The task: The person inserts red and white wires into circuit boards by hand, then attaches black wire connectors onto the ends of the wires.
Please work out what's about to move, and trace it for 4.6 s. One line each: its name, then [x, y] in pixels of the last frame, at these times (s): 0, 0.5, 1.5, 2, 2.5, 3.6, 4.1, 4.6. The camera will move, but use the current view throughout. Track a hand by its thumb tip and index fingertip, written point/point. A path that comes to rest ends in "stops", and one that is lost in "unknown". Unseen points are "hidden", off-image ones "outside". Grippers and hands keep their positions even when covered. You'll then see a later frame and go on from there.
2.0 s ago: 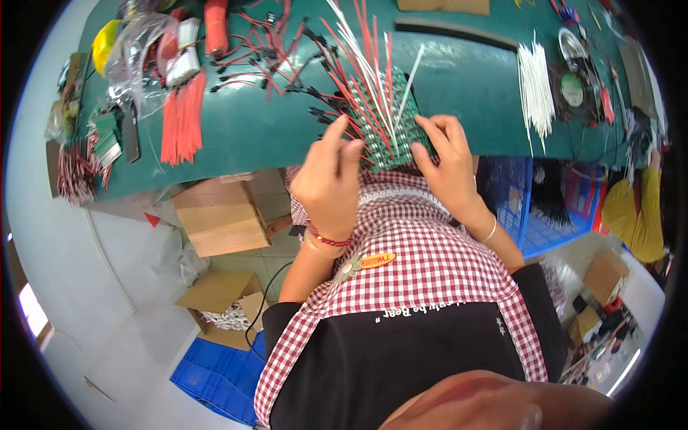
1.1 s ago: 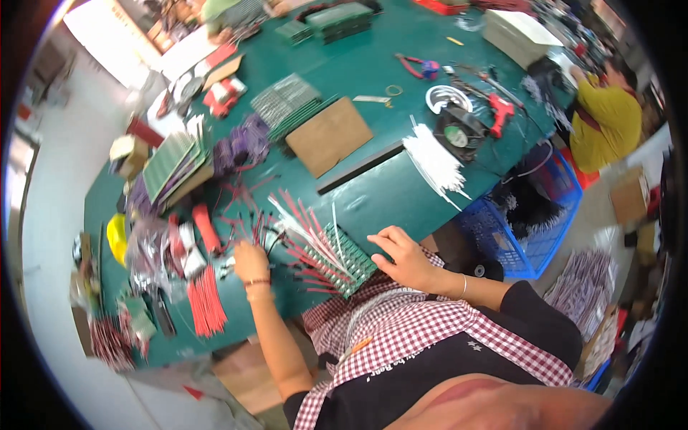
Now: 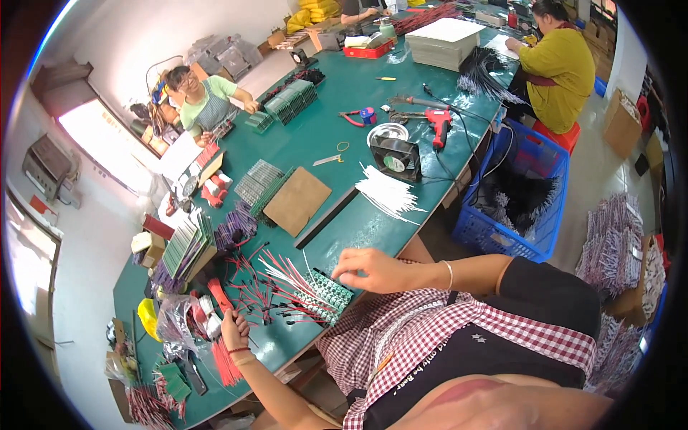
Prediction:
red and black connector wire: hidden hidden hidden hidden [273, 301] [311, 225] [318, 226] [313, 238]
small bunch of red and black connector wires: [237, 309] [303, 302] [306, 299] [263, 295] [269, 303] [287, 291] [268, 299] [293, 269]
left hand: [231, 308]/[235, 314] [307, 311]/[323, 318] [312, 316]/[327, 323] [273, 314]/[289, 316] [275, 314]/[290, 321] [297, 304]/[314, 312] [277, 314]/[295, 315] [303, 280]/[308, 279]
right hand: [343, 279]/[337, 275] [303, 313]/[305, 310] [305, 292]/[305, 293] [294, 283]/[296, 283] [274, 292]/[273, 288] [309, 234]/[311, 236] [317, 239]/[318, 239] [311, 253]/[311, 251]

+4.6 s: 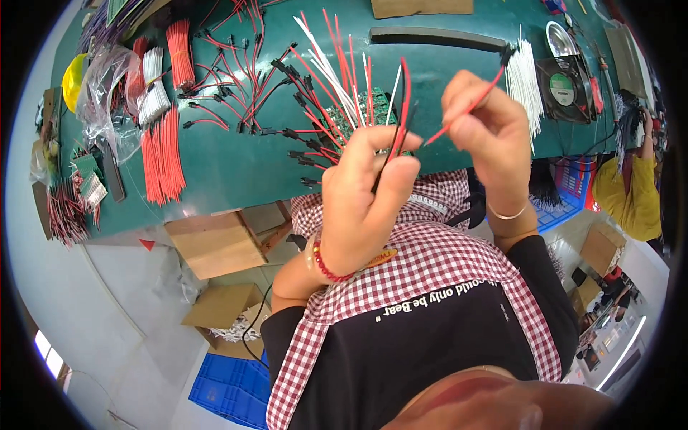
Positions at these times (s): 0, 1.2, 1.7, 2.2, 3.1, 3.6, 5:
red and black connector wire: [473, 104] [367, 63] [361, 65] [360, 68] [359, 73] [360, 75] [350, 76]
small bunch of red and black connector wires: [401, 127] [276, 158] [280, 150] [289, 154] [298, 153] [304, 152] [387, 175]
left hand: [403, 158]/[401, 148] [281, 180]/[309, 184] [284, 176]/[311, 182] [289, 179]/[318, 182] [297, 177]/[325, 182] [304, 178]/[331, 182] [388, 179]/[391, 191]
right hand: [447, 121]/[445, 113] [359, 86]/[350, 80] [356, 88]/[346, 77] [357, 89]/[351, 79] [361, 89]/[361, 80] [364, 89]/[364, 79] [421, 147]/[419, 137]

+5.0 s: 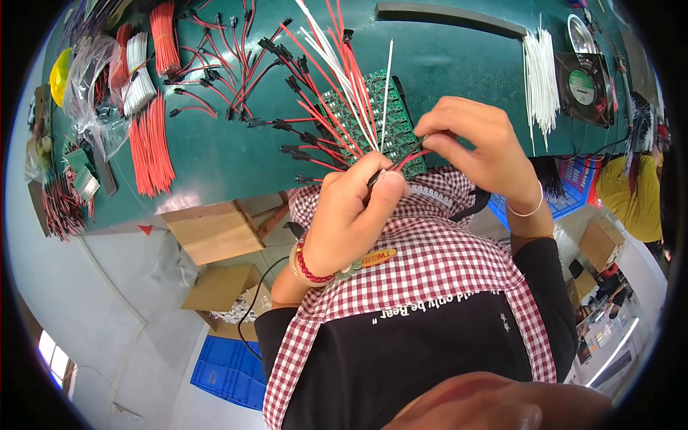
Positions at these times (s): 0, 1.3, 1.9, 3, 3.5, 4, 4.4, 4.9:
red and black connector wire: [406, 160] [469, 110] [469, 126] [381, 62] [381, 66] [383, 68] [377, 77] [370, 78]
red and black connector wire: hidden [396, 135] [410, 138] [305, 167] [308, 167] stops
small bunch of red and black connector wires: [391, 171] [383, 154] hidden hidden hidden hidden hidden hidden
left hand: [393, 176]/[396, 188] [399, 153]/[400, 153] [416, 154]/[405, 151] [297, 183]/[316, 175] unknown
right hand: [432, 142]/[430, 130] [435, 137]/[430, 124] [441, 147]/[443, 137] [371, 74]/[365, 70] [369, 74]/[361, 71] [369, 77]/[364, 74] [372, 81]/[362, 76] [370, 86]/[372, 77]

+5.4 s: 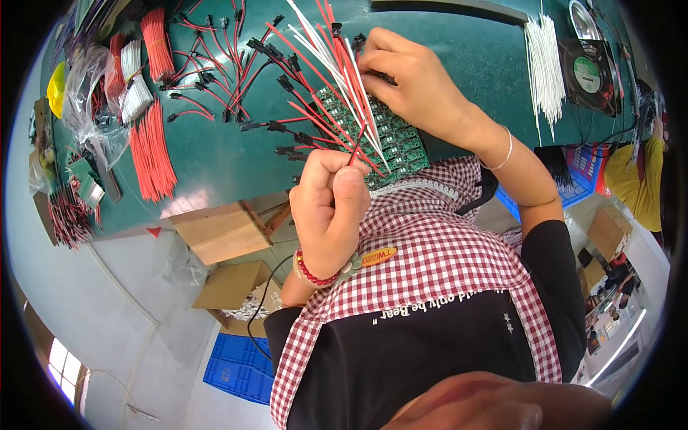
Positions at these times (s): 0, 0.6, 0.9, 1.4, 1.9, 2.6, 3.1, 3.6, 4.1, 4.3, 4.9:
red and black connector wire: [358, 59] [375, 48] stops
red and black connector wire: [353, 156] [396, 181] [450, 83] [454, 152] [391, 61] [383, 64] [369, 80] [353, 62] stops
small bunch of red and black connector wires: hidden hidden hidden [367, 231] [380, 217] [381, 204] [384, 204] [402, 187] [404, 181] [403, 181] [428, 184]
left hand: [349, 167]/[355, 171] [403, 185]/[395, 178] [352, 182]/[326, 152] [395, 174]/[400, 185] [387, 226]/[405, 195] [384, 210]/[389, 207] [386, 207]/[393, 208] [396, 189]/[407, 188] [393, 181]/[392, 188] [395, 188]/[391, 193] [391, 195]/[408, 218]
right hand: [361, 81]/[362, 72] [433, 185]/[418, 163] [430, 123]/[430, 114] [419, 178]/[415, 166] [374, 84]/[371, 72] [374, 87]/[374, 77] [368, 94]/[371, 85] [392, 94]/[388, 83] [419, 156]/[422, 148] [409, 177]/[407, 161] [410, 212]/[408, 199]

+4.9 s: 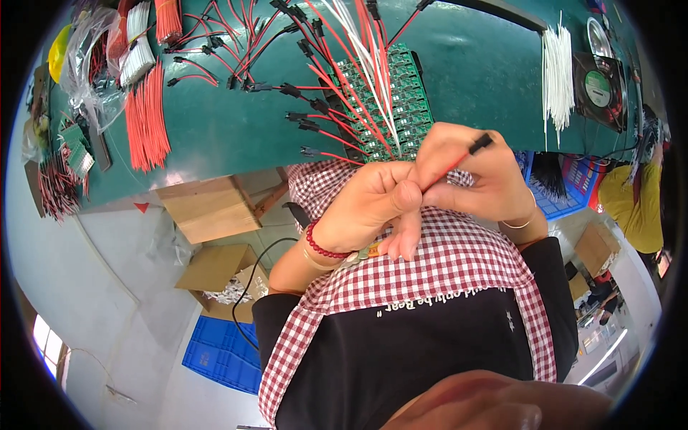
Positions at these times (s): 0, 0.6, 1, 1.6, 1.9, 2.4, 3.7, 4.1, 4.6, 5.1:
small bunch of red and black connector wires: [451, 168] [423, 62] [424, 62] [423, 66] [422, 64] [420, 68] [392, 60] stops
red and black connector wire: hidden [252, 52] [254, 68] [247, 85] [248, 85] [251, 95] [324, 135] [419, 103] [483, 104] [500, 120]
red and black connector wire: hidden [239, 56] [237, 76] [230, 87] [225, 91] [221, 103] [226, 148] [347, 130] [349, 118] [448, 158]
left hand: [410, 176]/[420, 205] [256, 72]/[236, 72] [230, 84]/[225, 82] [221, 82]/[217, 80] [210, 88]/[210, 83] [204, 100]/[204, 95] [178, 185]/[198, 136] [340, 141]/[328, 122] [326, 127]/[328, 108] [457, 157]/[455, 154]
right hand: [424, 198]/[425, 183] [407, 78]/[408, 71] [410, 76]/[411, 71] [408, 81]/[406, 69] [408, 78]/[406, 67] [408, 81]/[407, 70] [373, 203]/[360, 150] [466, 114]/[440, 70] [529, 129]/[503, 104] [508, 111]/[502, 90]

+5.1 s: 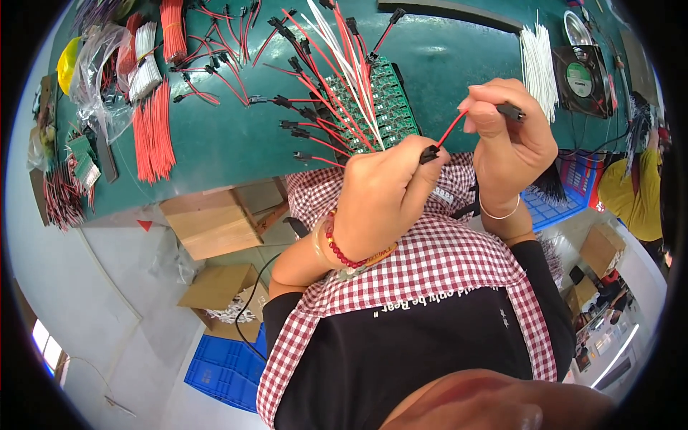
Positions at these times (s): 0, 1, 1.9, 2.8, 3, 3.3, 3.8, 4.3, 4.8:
red and black connector wire: [468, 112] [408, 73] [377, 82] [361, 72] stops
red and black connector wire: [427, 157] [281, 184] [320, 178] [428, 189] [429, 170] [421, 93] [402, 93] [400, 93] [397, 99]
red and black connector wire: hidden hidden hidden hidden hidden hidden [192, 120] [191, 152] [194, 154]
left hand: [435, 154]/[433, 152] [259, 172]/[290, 168] [328, 175]/[346, 172] [409, 194]/[426, 164] [333, 141]/[325, 108] [277, 71]/[280, 59] [207, 114]/[206, 115] [204, 148]/[201, 144] [207, 148]/[205, 147]
right hand: [475, 102]/[469, 85] [390, 96]/[391, 90] [379, 105]/[383, 98] [401, 186]/[395, 173] [408, 171]/[408, 163] [407, 108]/[410, 101] [394, 110]/[395, 102] [396, 109]/[396, 104] [389, 109]/[396, 101]

